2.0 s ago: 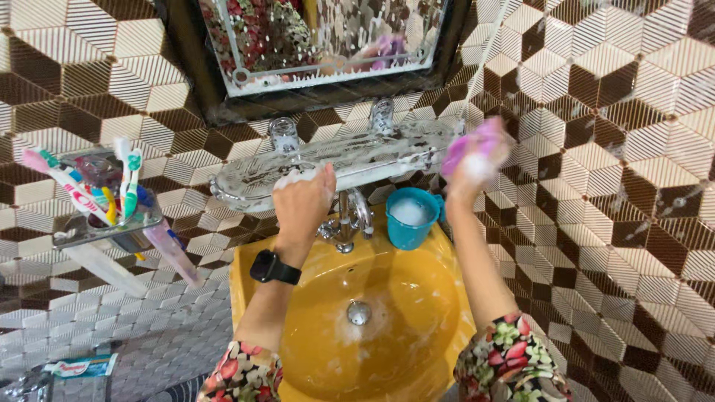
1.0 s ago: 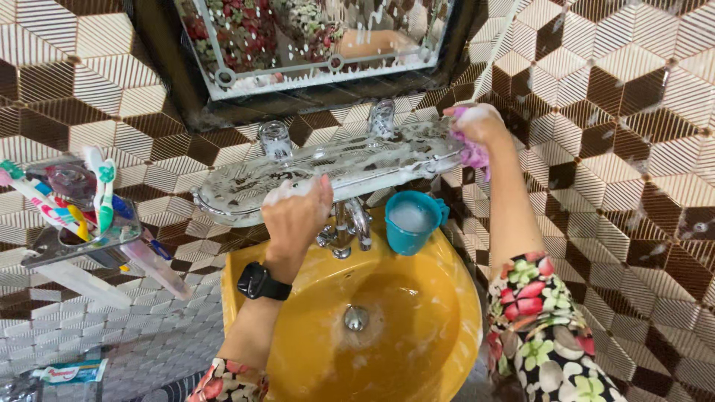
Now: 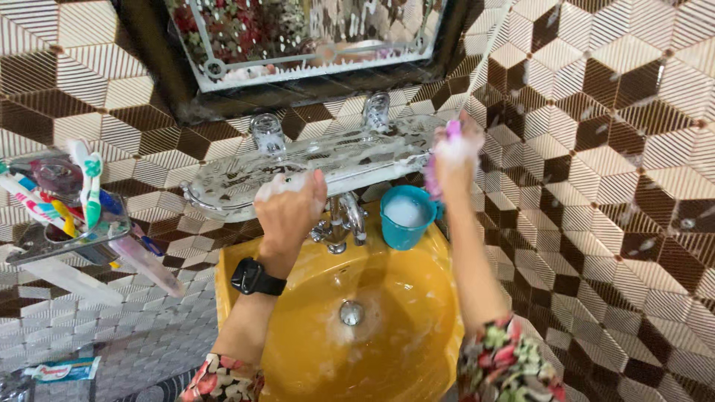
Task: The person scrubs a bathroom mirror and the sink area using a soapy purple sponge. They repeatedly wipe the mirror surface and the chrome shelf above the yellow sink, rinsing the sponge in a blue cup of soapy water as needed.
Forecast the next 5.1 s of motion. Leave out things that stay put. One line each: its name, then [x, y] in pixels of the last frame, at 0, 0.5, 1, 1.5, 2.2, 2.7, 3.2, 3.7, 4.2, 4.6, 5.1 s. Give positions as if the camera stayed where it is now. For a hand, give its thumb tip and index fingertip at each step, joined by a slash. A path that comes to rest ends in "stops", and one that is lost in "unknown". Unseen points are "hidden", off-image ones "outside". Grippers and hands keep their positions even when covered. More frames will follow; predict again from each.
purple sponge: [444, 153] [464, 134] [443, 168] [460, 163] [389, 235] [365, 244] [396, 201] [379, 183] [397, 183] [402, 178] [359, 197]
left hand: [317, 169]/[310, 178] [321, 172]/[310, 186] [320, 171]/[312, 175] [328, 176]/[317, 182] [393, 252]/[371, 212] [362, 246]/[354, 225] [375, 266]/[370, 225] [309, 231]/[311, 189] [304, 226]/[315, 192] [269, 171]/[265, 149] [237, 162]/[242, 148]
right hand: [448, 132]/[467, 120] [458, 111]/[449, 101] [470, 149]/[451, 153] [485, 150]/[468, 142] [423, 216]/[398, 215] [378, 262]/[396, 229] [399, 203]/[422, 194] [379, 194]/[377, 173] [387, 190]/[384, 165] [388, 190]/[393, 161] [354, 206]/[354, 179]

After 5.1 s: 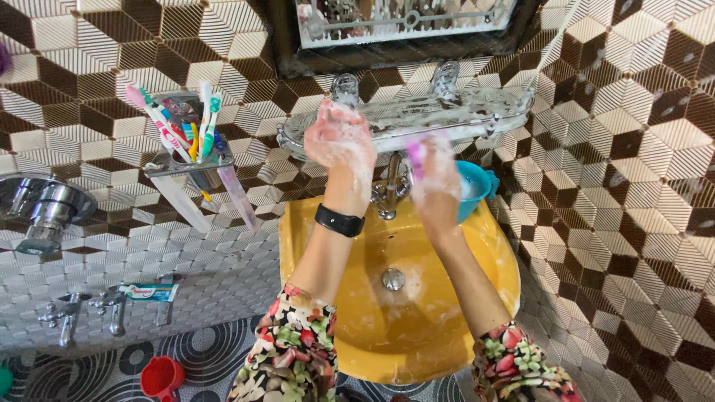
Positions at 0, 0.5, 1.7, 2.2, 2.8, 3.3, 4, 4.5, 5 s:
purple sponge: [422, 157] [408, 132] [298, 133] [281, 125] [311, 149] [286, 128] [309, 141] [294, 78] [429, 74]
left hand: [322, 116]/[326, 105] [330, 136]/[323, 143] [297, 134]/[286, 116] [291, 122]/[289, 115] [320, 140]/[298, 125] [299, 130]/[294, 117] [306, 130]/[303, 119] [275, 67]/[276, 60] [417, 123]/[411, 51]
right hand: [415, 166]/[421, 139] [391, 139]/[406, 118] [374, 152]/[349, 140] [365, 121]/[380, 135] [361, 124]/[373, 135] [363, 123]/[376, 135] [367, 124]/[380, 135] [386, 114]/[376, 90] [428, 64]/[434, 55]

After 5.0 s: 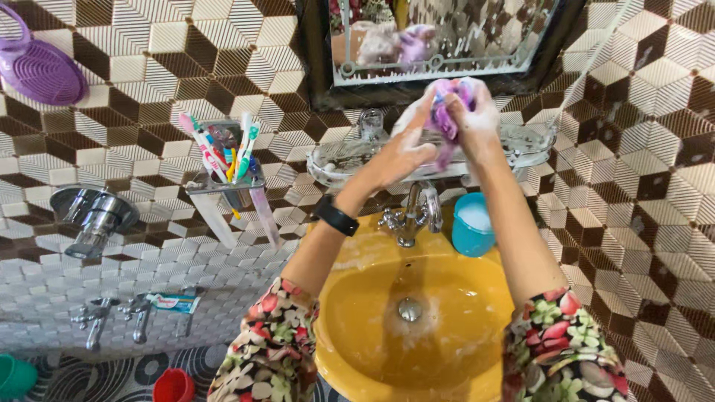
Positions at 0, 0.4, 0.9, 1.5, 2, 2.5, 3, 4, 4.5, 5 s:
purple sponge: [449, 108] [412, 150] [498, 151] [406, 156] [342, 175] [456, 162] [435, 151] [518, 147] [429, 145] [590, 124]
left hand: [435, 152]/[432, 88] [402, 144]/[389, 154] [398, 147]/[386, 158] [372, 122]/[376, 115] [289, 121]/[311, 104] [294, 129]/[318, 117] [418, 142]/[404, 153] [427, 156]/[399, 165] [408, 136]/[393, 111] [460, 167]/[442, 156]
right hand: [449, 99]/[455, 91] [433, 159]/[420, 152] [501, 152]/[495, 153] [416, 163]/[409, 158] [341, 173]/[338, 171] [445, 153]/[450, 153] [439, 149]/[433, 143] [489, 143]/[500, 142] [433, 159]/[426, 150] [614, 108]/[612, 99]

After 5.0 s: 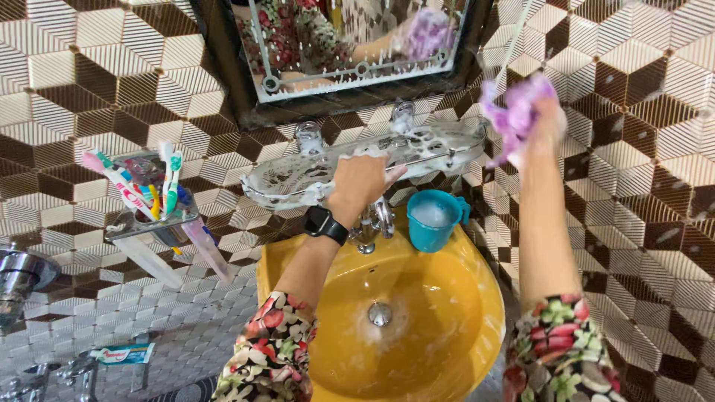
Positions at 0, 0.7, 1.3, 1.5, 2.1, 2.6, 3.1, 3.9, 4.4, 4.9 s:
purple sponge: [516, 114] [438, 160] [396, 183] [394, 197] [386, 240] [386, 177] [388, 172] [400, 168] [426, 164] [423, 167]
left hand: [404, 169]/[387, 158] [410, 173]/[390, 165] [405, 166]/[383, 173] [375, 146]/[369, 149] [341, 151]/[340, 161] [359, 168]/[353, 180] [361, 172]/[353, 183] [356, 174]/[351, 177] [353, 174]/[349, 180] [351, 175]/[345, 181]
right hand: [534, 98]/[531, 89] [453, 158]/[442, 141] [393, 171]/[375, 160] [341, 172]/[327, 158] [394, 223]/[377, 212] [374, 180]/[378, 162] [394, 177]/[380, 167] [390, 165]/[387, 163] [421, 152]/[430, 142] [415, 156]/[420, 150]

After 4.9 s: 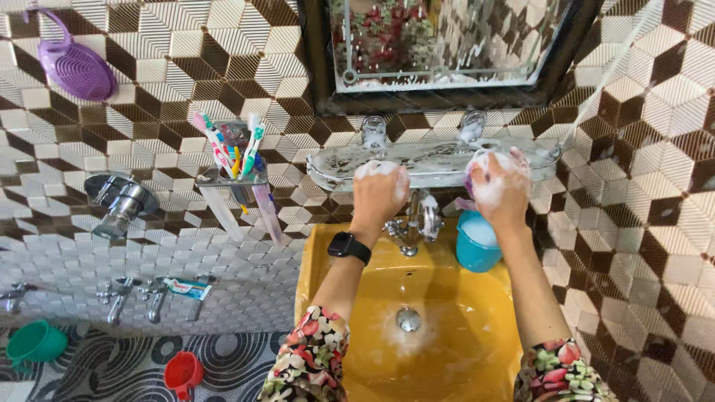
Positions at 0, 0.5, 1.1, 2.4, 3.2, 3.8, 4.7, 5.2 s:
purple sponge: [480, 178] [472, 171] [468, 172] [418, 172] [469, 173] [467, 169] [478, 177] [466, 177]
left hand: [404, 172]/[398, 178] [399, 167]/[393, 173] [391, 176]/[385, 169] [389, 172]/[383, 168] [448, 176]/[434, 161] [421, 176]/[419, 158] [396, 175]/[392, 167] [393, 176]/[388, 171]
right hand: [474, 165]/[481, 161] [465, 173]/[472, 154] [463, 165]/[474, 151] [418, 173]/[419, 161] [461, 180]/[463, 158] [464, 169]/[464, 162] [468, 167]/[473, 156] [456, 169]/[458, 160]

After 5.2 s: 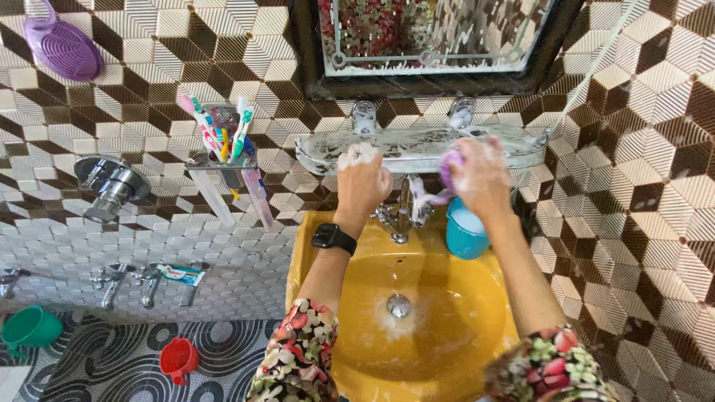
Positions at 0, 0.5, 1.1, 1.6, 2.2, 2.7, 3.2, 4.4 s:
purple sponge: [456, 170] [458, 169] [458, 171] [415, 172] [433, 167] [521, 165] [513, 163] [382, 146]
left hand: [382, 167]/[377, 162] [383, 167]/[375, 167] [382, 154]/[374, 170] [381, 151]/[374, 169] [379, 151]/[373, 169] [379, 153]/[372, 167] [380, 153]/[373, 166] [398, 168]/[366, 125]
right hand: [446, 161]/[448, 152] [452, 167]/[454, 159] [452, 160]/[457, 158] [415, 164]/[415, 162] [422, 166]/[424, 152] [535, 158]/[550, 145] [528, 153]/[552, 140] [392, 133]/[389, 135]

